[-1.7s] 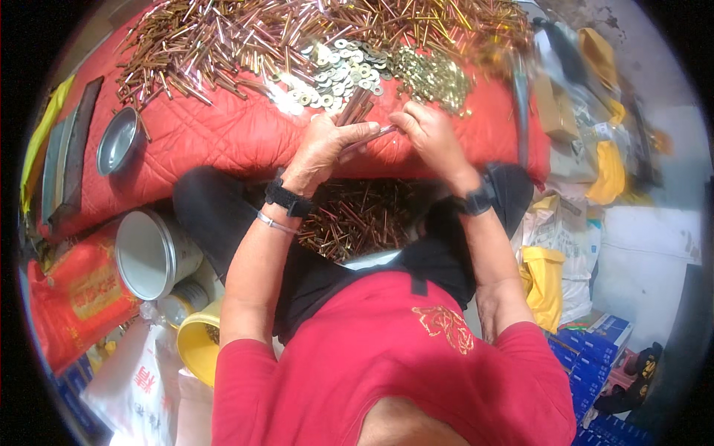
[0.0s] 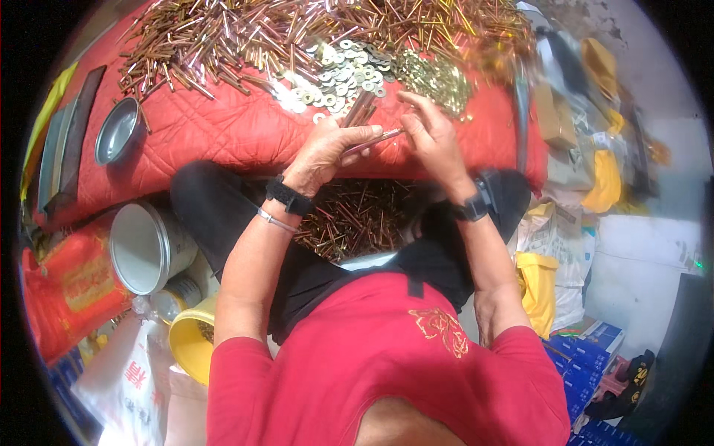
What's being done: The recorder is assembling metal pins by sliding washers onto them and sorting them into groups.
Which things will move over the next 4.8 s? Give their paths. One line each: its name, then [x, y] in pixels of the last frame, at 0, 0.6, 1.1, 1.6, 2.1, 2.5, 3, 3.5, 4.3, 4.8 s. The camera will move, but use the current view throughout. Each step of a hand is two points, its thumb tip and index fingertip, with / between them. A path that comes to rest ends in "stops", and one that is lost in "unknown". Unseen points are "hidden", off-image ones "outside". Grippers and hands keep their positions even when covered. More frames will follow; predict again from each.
bunch of copper sleeves: [359, 110] [359, 112] [361, 113] [359, 117] [343, 105] [329, 100] [309, 97] [299, 98] [338, 99] [321, 108]
copper sleeved pin: hidden hidden hidden hidden hidden hidden [411, 95] [396, 105] [394, 111] [360, 121]
silver washer: hidden hidden hidden hidden hidden hidden hidden [386, 107] [381, 102] [381, 126]
left hand: [379, 128]/[374, 126] [379, 131]/[376, 129] [378, 131]/[373, 131] [378, 130]/[373, 133] [357, 116]/[358, 124] [325, 101]/[345, 103] [317, 95]/[327, 91] [319, 94]/[323, 93] [352, 110]/[362, 119] [330, 95]/[349, 106]
right hand: [405, 118]/[403, 96] [404, 117]/[403, 92] [398, 118]/[397, 100] [396, 113]/[392, 98] [442, 67]/[446, 61] [444, 57]/[440, 49] [425, 97]/[414, 91] [400, 105]/[395, 106] [397, 105]/[388, 100] [387, 129]/[377, 126]

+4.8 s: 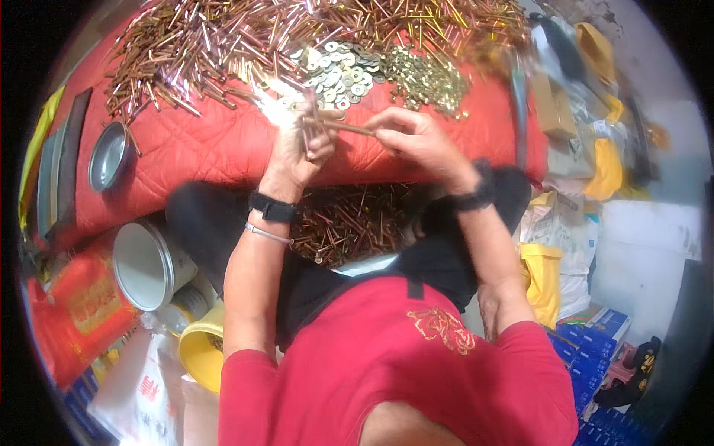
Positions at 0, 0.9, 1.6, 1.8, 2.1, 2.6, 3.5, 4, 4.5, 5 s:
bunch of copper sleeves: [309, 117] [304, 111] [330, 110] [333, 110] [337, 114] [352, 124] [345, 121] [350, 123] [360, 130] [342, 125]
copper sleeved pin: [350, 128] [319, 128] [355, 121] [360, 121] [365, 129] [370, 139] [366, 137] [370, 137] [374, 141] [371, 134]
small brass nut: hidden hidden [368, 107] [376, 107] [382, 119] hidden hidden hidden hidden [385, 125]
left hand: [317, 103]/[338, 113] [317, 108]/[333, 110] [350, 121]/[358, 133] [354, 122]/[360, 133] [357, 131]/[359, 143] [367, 138]/[367, 148] [364, 135]/[363, 152] [367, 141]/[366, 149] [371, 143]/[369, 148] [362, 137]/[363, 141]
right hand: [379, 136]/[368, 133] [388, 100]/[395, 95] [376, 108]/[368, 101] [380, 110]/[373, 98] [386, 121]/[382, 118] [387, 126]/[391, 132] [386, 119]/[389, 127] [387, 117]/[394, 127] [385, 122]/[391, 129] [386, 128]/[383, 118]

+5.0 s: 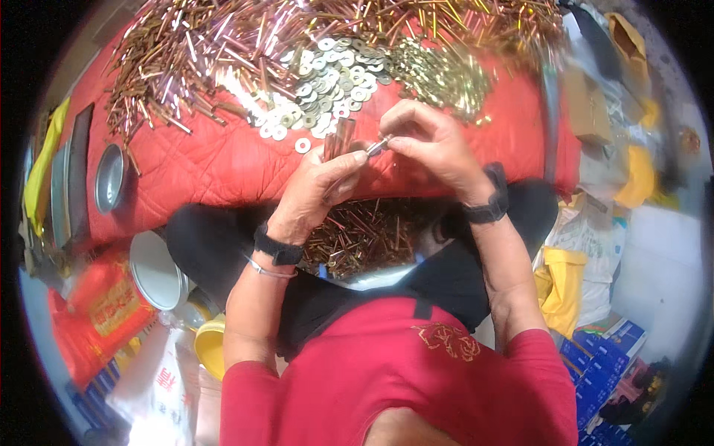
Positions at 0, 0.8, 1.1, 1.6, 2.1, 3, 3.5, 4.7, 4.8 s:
bunch of copper sleeves: [339, 139] [350, 150] [342, 142] [338, 137] [340, 135] [340, 137] [371, 185] [294, 115] [295, 118]
copper sleeved pin: [373, 149] [379, 161] [376, 154] [370, 153] [370, 154] [373, 152] [397, 195] hidden hidden
copper sleeved pin: hidden hidden hidden hidden hidden hidden hidden [357, 84] [364, 101]
left hand: [362, 153]/[365, 156] [371, 169]/[372, 163] [368, 159]/[361, 161] [365, 153]/[362, 156] [368, 154]/[360, 160] [363, 156]/[357, 159] [378, 188]/[370, 187] [305, 115]/[319, 117] [308, 117]/[322, 119]
right hand: [391, 142]/[387, 130] [392, 142]/[399, 149] [388, 136]/[383, 89] [387, 127]/[377, 90] [383, 132]/[380, 92] [388, 132]/[376, 104] [399, 155]/[387, 147] [365, 102]/[363, 87] [372, 105]/[375, 98]

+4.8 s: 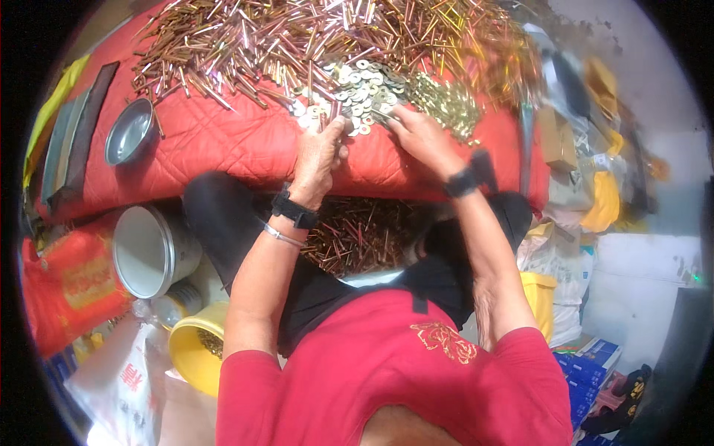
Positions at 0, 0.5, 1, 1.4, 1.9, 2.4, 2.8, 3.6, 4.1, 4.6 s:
bunch of copper sleeves: [328, 117] [340, 122] [335, 125] [359, 126] [361, 130] [332, 119] [330, 126] [359, 128] [364, 129] [373, 140]
copper sleeved pin: [383, 116] [407, 140] [394, 133] [408, 130] [414, 141] [368, 131] [350, 139] [389, 135] [374, 155] [396, 152]
silver washer: hidden [400, 133] [398, 142] [402, 131] [403, 134] [384, 142] [355, 155] hidden hidden hidden
left hand: [341, 117]/[349, 123] [342, 114]/[353, 118] [348, 116]/[359, 116] [374, 134]/[382, 143] [375, 143]/[379, 152] [338, 108]/[356, 116] [343, 121]/[348, 123] [381, 136]/[384, 144] [379, 142]/[383, 156] [391, 152]/[385, 155]
right hand: [389, 119]/[391, 115] [410, 142]/[407, 135] [400, 130]/[393, 127] [417, 132]/[409, 124] [416, 146]/[406, 138] [393, 147]/[386, 142] [393, 102]/[391, 97] [407, 124]/[402, 117] [410, 134]/[406, 131] [413, 136]/[412, 146]

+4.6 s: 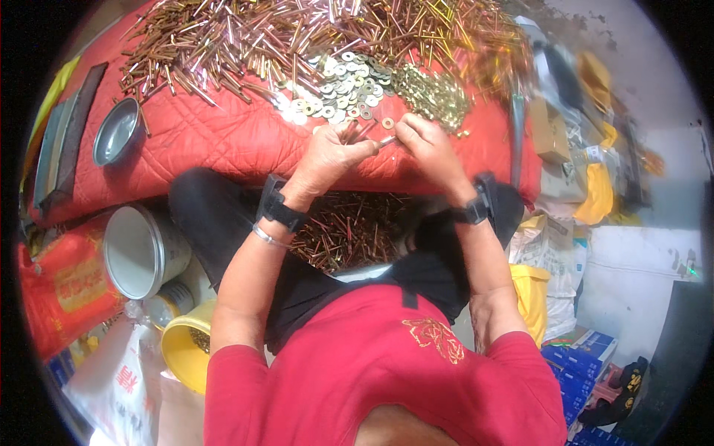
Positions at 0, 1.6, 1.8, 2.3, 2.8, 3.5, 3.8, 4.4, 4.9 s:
bunch of copper sleeves: [357, 132] [357, 135] [363, 140] [354, 130] [356, 133] [345, 136] [351, 139] [338, 121] [341, 123]
brass pin: hidden hidden hidden hidden hidden hidden hidden [444, 52] [411, 121]
left hand: [375, 143]/[369, 147] [380, 151]/[371, 155] [380, 155]/[372, 158] [378, 142]/[374, 149] [375, 147]/[369, 154] [363, 147]/[362, 154] [372, 155]/[367, 163] [350, 130]/[355, 121] [358, 123]/[360, 114]
right hand: [398, 126]/[397, 137] [399, 137]/[402, 143] [401, 136]/[399, 145] [398, 125]/[398, 98] [395, 130]/[393, 104] [382, 137]/[379, 112] [388, 130]/[384, 110] [439, 63]/[440, 61] [413, 122]/[419, 120]

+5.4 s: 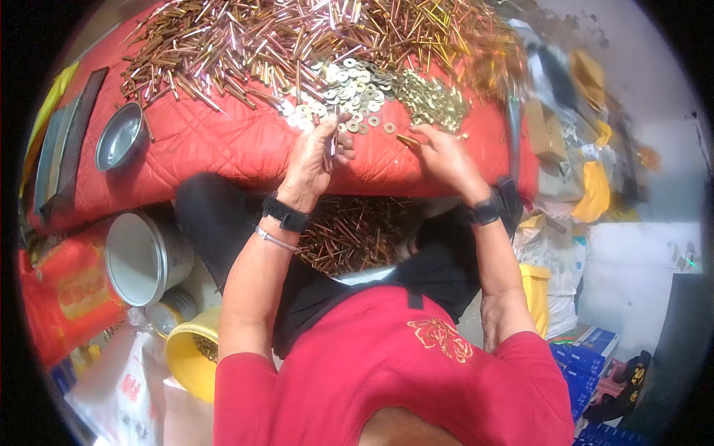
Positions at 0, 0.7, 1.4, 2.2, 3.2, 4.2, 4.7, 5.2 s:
bunch of copper sleeves: [331, 134] [316, 125] [325, 129] [323, 128] [319, 119] [345, 132] [353, 139] [357, 143]
brass pin: [409, 140] [387, 119] [394, 131] [404, 130] [360, 131] [378, 125] [393, 133] [403, 142]
left hand: [333, 116]/[348, 121] [333, 114]/[343, 112] [350, 125]/[349, 130] [344, 120]/[350, 119] [347, 123]/[345, 114] [367, 133]/[370, 131] [371, 145]/[375, 137] [363, 156]/[371, 138]
right hand: [415, 139]/[413, 135] [396, 119]/[387, 117] [402, 125]/[388, 122] [411, 134]/[402, 131] [366, 143]/[359, 135] [384, 129]/[374, 120] [400, 138]/[393, 126] [409, 151]/[403, 142]

